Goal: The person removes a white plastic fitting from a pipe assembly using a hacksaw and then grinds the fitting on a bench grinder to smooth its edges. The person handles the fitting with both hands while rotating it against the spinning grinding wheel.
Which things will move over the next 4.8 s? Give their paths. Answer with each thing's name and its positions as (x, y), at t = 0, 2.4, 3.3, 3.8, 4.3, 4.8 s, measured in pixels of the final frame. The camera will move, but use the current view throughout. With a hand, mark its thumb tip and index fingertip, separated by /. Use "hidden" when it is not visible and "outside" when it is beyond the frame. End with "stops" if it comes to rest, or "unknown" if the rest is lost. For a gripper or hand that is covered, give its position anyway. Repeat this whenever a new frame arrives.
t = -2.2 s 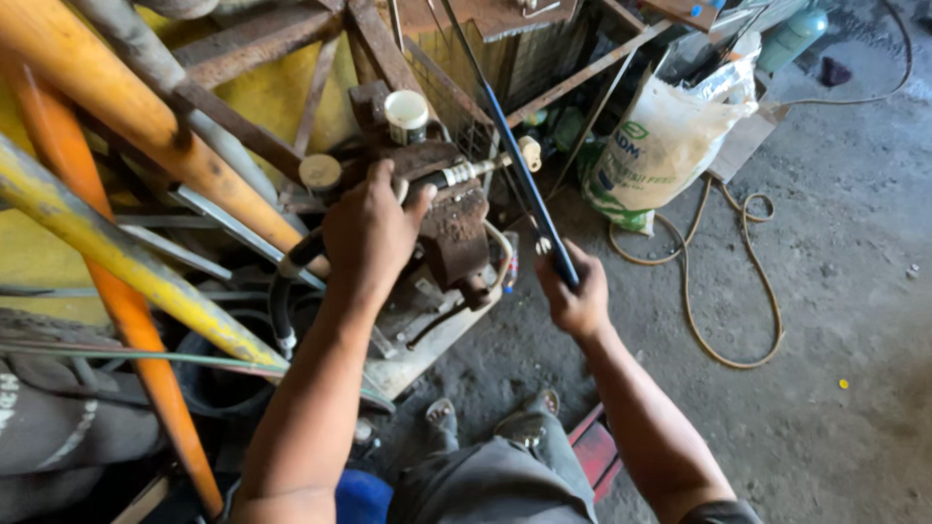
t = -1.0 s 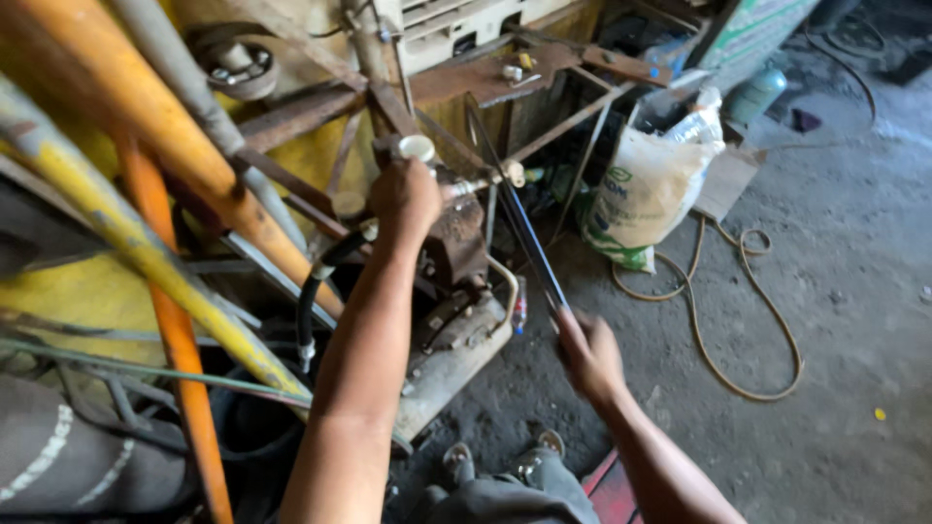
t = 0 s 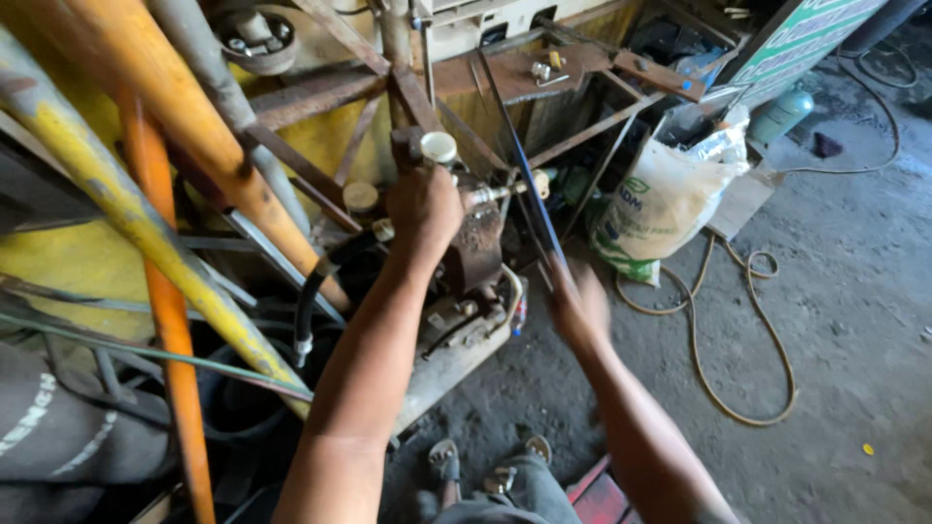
blue-handled hacksaw: (530, 186) (525, 172) (540, 237) (524, 185) (515, 133) (519, 156)
right hand: (562, 272)/(561, 299) (548, 256)/(547, 277) (563, 313)/(562, 321) (551, 275)/(549, 291) (549, 254)/(548, 269) (556, 273)/(553, 301)

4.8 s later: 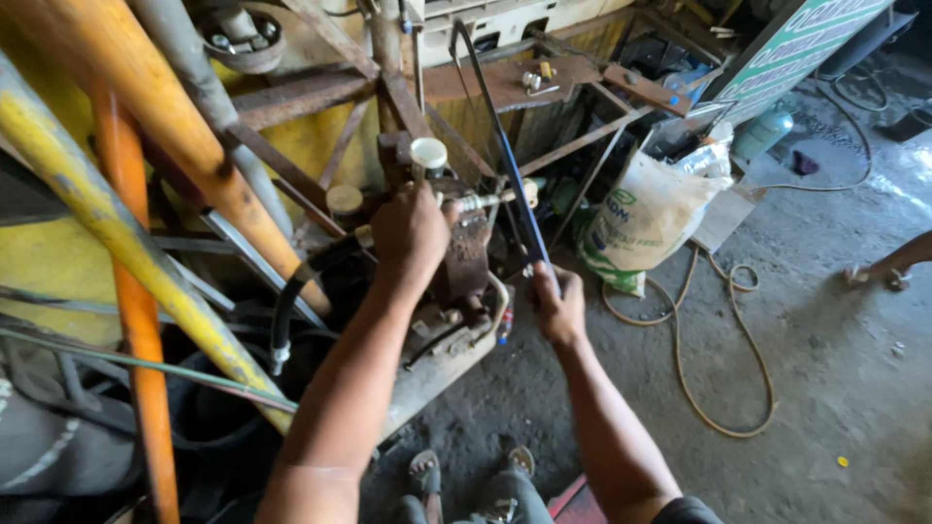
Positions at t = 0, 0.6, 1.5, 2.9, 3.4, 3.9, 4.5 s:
blue-handled hacksaw: (508, 163) (544, 219) (581, 122) (622, 157) (616, 142) (628, 142) (592, 107)
white block fitting with short stub: (527, 191) (527, 191) (505, 197) (505, 200) (505, 214) (539, 217) (395, 266)
left hand: (458, 209)/(429, 199) (463, 214)/(438, 205) (520, 200)/(513, 190) (521, 196)/(516, 194) (522, 214)/(513, 216) (559, 219)/(547, 199) (408, 267)/(371, 248)
right hand: (546, 279)/(542, 306) (566, 304)/(559, 327) (662, 252)/(627, 274) (692, 297)/(650, 319) (680, 278)/(641, 300) (683, 264)/(645, 285) (594, 163)/(603, 171)

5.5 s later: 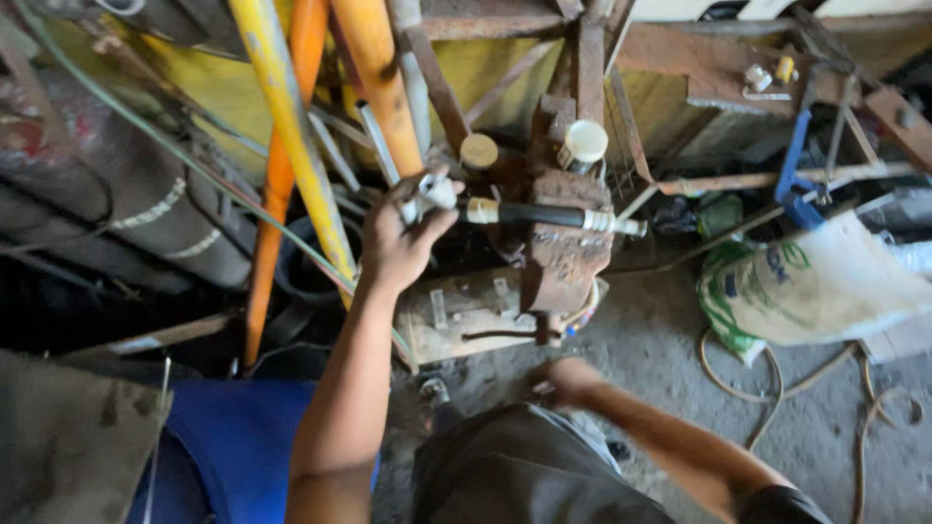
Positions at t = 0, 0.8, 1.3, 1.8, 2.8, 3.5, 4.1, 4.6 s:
white block fitting with short stub: (435, 191) (478, 174) (483, 159) (726, 155) (668, 310) outside outside outside
black hose with metal crimps: (486, 211) (486, 211) (486, 211) (705, 244) hidden hidden hidden hidden
white curved tube fitting: (411, 210) (457, 184) (461, 165) (528, 217) (644, 308) outside outside outside
dark metal vise handle: (498, 336) (518, 333) (531, 336) (508, 364) hidden hidden hidden hidden
left hand: (453, 208)/(440, 170) (490, 191)/(481, 167) (494, 173)/(479, 150) (726, 213)/(707, 164) (675, 333)/(671, 306) outside outside outside
right hand: (530, 392)/(536, 385) (501, 330)/(516, 337) (531, 338)/(538, 312) (701, 312)/(662, 276) (838, 361)/(845, 362) outside outside outside

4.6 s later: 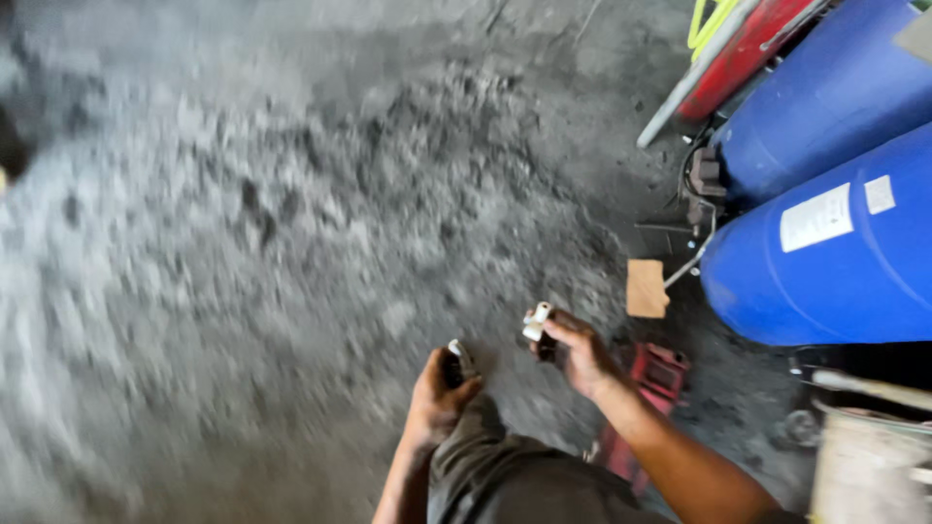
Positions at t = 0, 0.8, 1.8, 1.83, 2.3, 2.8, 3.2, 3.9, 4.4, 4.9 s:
white block fitting with short stub: (537, 323) outside outside outside outside outside outside outside outside outside
white curved tube fitting: (459, 358) outside outside outside outside outside outside outside outside outside
left hand: (479, 377)/(459, 347) outside outside outside outside outside outside outside outside outside
right hand: (548, 319)/(533, 313) outside outside outside outside outside outside outside outside outside

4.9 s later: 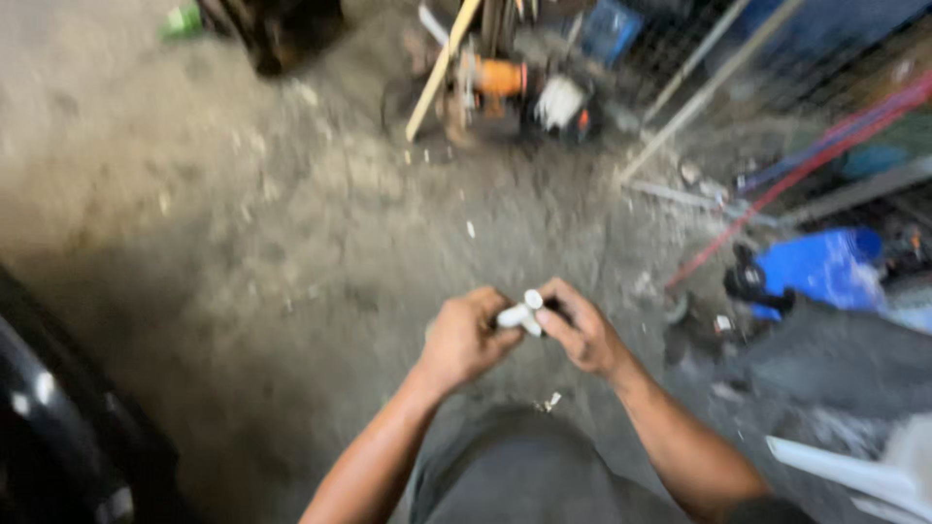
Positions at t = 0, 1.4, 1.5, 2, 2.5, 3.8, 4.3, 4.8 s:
white block fitting with short stub: (532, 311) (508, 152) (506, 151) (483, 145) (463, 139) (520, 130) (521, 123) (517, 121)
white curved tube fitting: (510, 316) (495, 140) (494, 137) (472, 142) (450, 138) (507, 138) stops
left hand: (516, 333)/(512, 315) (499, 145)/(495, 144) (497, 144)/(497, 140) (479, 146)/(472, 148) (461, 142)/(453, 145) (517, 135)/(517, 142) (517, 129)/(520, 137) (513, 128)/(516, 135)
right hand: (541, 315)/(534, 309) (512, 150)/(506, 147) (511, 150)/(505, 147) (493, 126)/(494, 139) (489, 115)/(484, 128) (522, 131)/(521, 132) (520, 123)/(524, 125) (516, 121)/(520, 123)

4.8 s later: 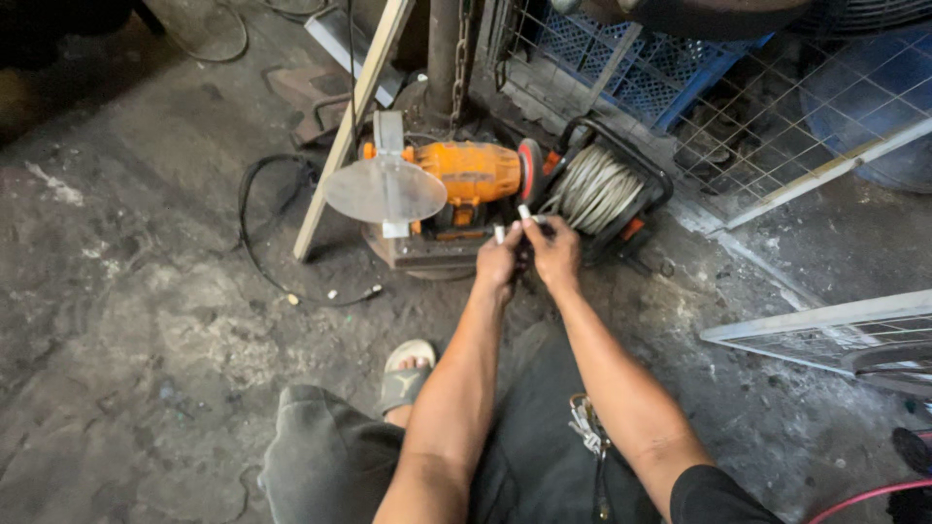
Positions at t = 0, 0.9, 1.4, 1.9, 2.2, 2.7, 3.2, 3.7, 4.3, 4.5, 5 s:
left hand: (517, 224)/(523, 238) (526, 219)/(533, 222) (531, 214)/(536, 216) (526, 217)/(530, 217) (526, 221)/(530, 220) (520, 225)/(525, 225) stops
right hand: (526, 217)/(533, 218) (535, 212)/(536, 210) (531, 217)/(544, 194) (532, 215)/(539, 198) (534, 214)/(539, 204) (532, 214)/(534, 207) (534, 213)/(535, 209) (536, 211)/(534, 215) (539, 209)/(530, 219) (542, 208)/(533, 215) (535, 204)/(526, 213)

